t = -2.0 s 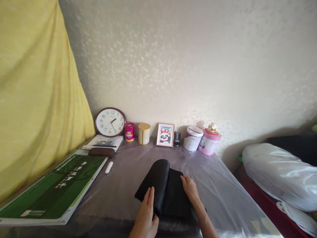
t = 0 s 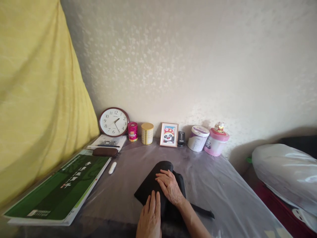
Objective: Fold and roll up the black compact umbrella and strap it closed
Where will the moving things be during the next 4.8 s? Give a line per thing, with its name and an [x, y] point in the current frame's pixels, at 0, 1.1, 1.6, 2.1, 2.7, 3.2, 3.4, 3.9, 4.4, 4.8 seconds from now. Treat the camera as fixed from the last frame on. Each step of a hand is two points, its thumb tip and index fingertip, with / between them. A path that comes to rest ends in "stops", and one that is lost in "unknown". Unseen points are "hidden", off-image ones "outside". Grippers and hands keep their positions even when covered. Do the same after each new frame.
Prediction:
black compact umbrella: [161, 189] [168, 184] [168, 187] [170, 194] stops
left hand: [150, 224]/[158, 194] [148, 205]/[149, 201] [155, 211]/[155, 196] [157, 223]/[155, 195] [158, 226]/[155, 197] [158, 229]/[156, 196] [158, 230]/[157, 199] [162, 232]/[163, 196] stops

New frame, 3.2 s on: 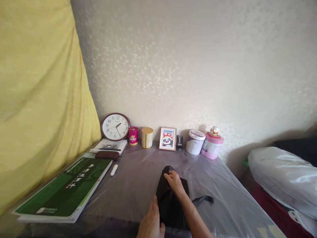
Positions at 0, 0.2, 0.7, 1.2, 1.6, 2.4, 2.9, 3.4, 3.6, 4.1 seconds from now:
left hand: [158, 226]/[156, 196] [157, 228]/[156, 199] [160, 229]/[162, 196] stops
right hand: [165, 174]/[166, 174] [164, 173]/[163, 176] [161, 183]/[158, 186] [164, 173]/[160, 177] [176, 168]/[174, 166] [179, 185]/[179, 183] [166, 179]/[167, 174] [161, 182]/[159, 185] [160, 183]/[158, 187] [161, 183]/[156, 186]

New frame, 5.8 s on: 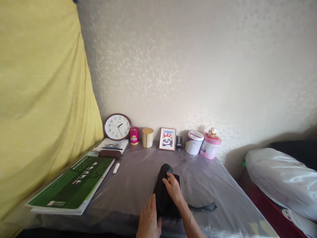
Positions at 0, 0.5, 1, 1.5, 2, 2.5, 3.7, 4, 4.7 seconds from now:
left hand: [155, 220]/[154, 196] [155, 218]/[152, 191] [153, 222]/[154, 193] [152, 222]/[153, 195] [154, 217]/[153, 194] [154, 215]/[153, 193] stops
right hand: [165, 178]/[165, 174] [159, 181]/[158, 182] [158, 187]/[154, 187] [162, 169]/[158, 171] [182, 174]/[179, 176] [173, 180]/[173, 177] [158, 185]/[154, 180] [158, 186]/[153, 184] [170, 167]/[168, 164]

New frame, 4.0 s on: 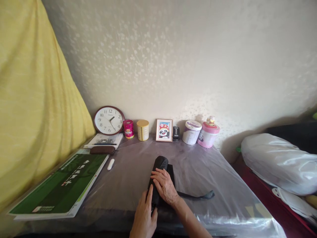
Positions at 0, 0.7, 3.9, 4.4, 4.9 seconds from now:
black compact umbrella: [159, 181] [159, 182] [159, 174] [164, 175] [164, 178]
right hand: [156, 179]/[150, 178] [168, 159]/[166, 156] [163, 162]/[163, 159] unknown

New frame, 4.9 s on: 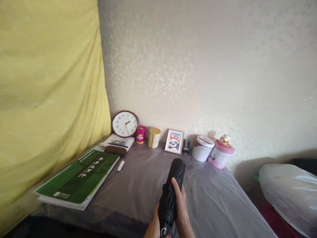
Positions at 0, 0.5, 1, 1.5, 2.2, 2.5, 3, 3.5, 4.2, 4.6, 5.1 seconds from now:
black compact umbrella: [171, 192] [170, 193] [169, 194] [169, 193] [168, 195] [168, 194] [163, 193] [163, 193] [163, 194] stops
left hand: [168, 237]/[162, 200] [165, 237]/[160, 200] [162, 237]/[158, 200] outside/[159, 198] [161, 233]/[156, 192] [158, 227]/[156, 190] [151, 219]/[158, 192] [151, 217]/[160, 194] [150, 222]/[156, 197] [145, 228]/[150, 199] [140, 227]/[153, 200]

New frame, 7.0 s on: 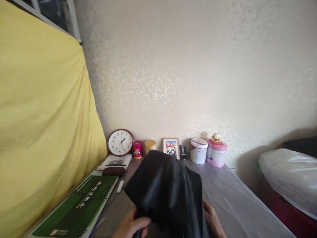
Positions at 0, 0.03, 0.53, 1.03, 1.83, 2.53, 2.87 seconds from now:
black compact umbrella: [166, 190] [166, 192] [166, 197] [165, 201] [173, 209] [177, 210] [177, 210]

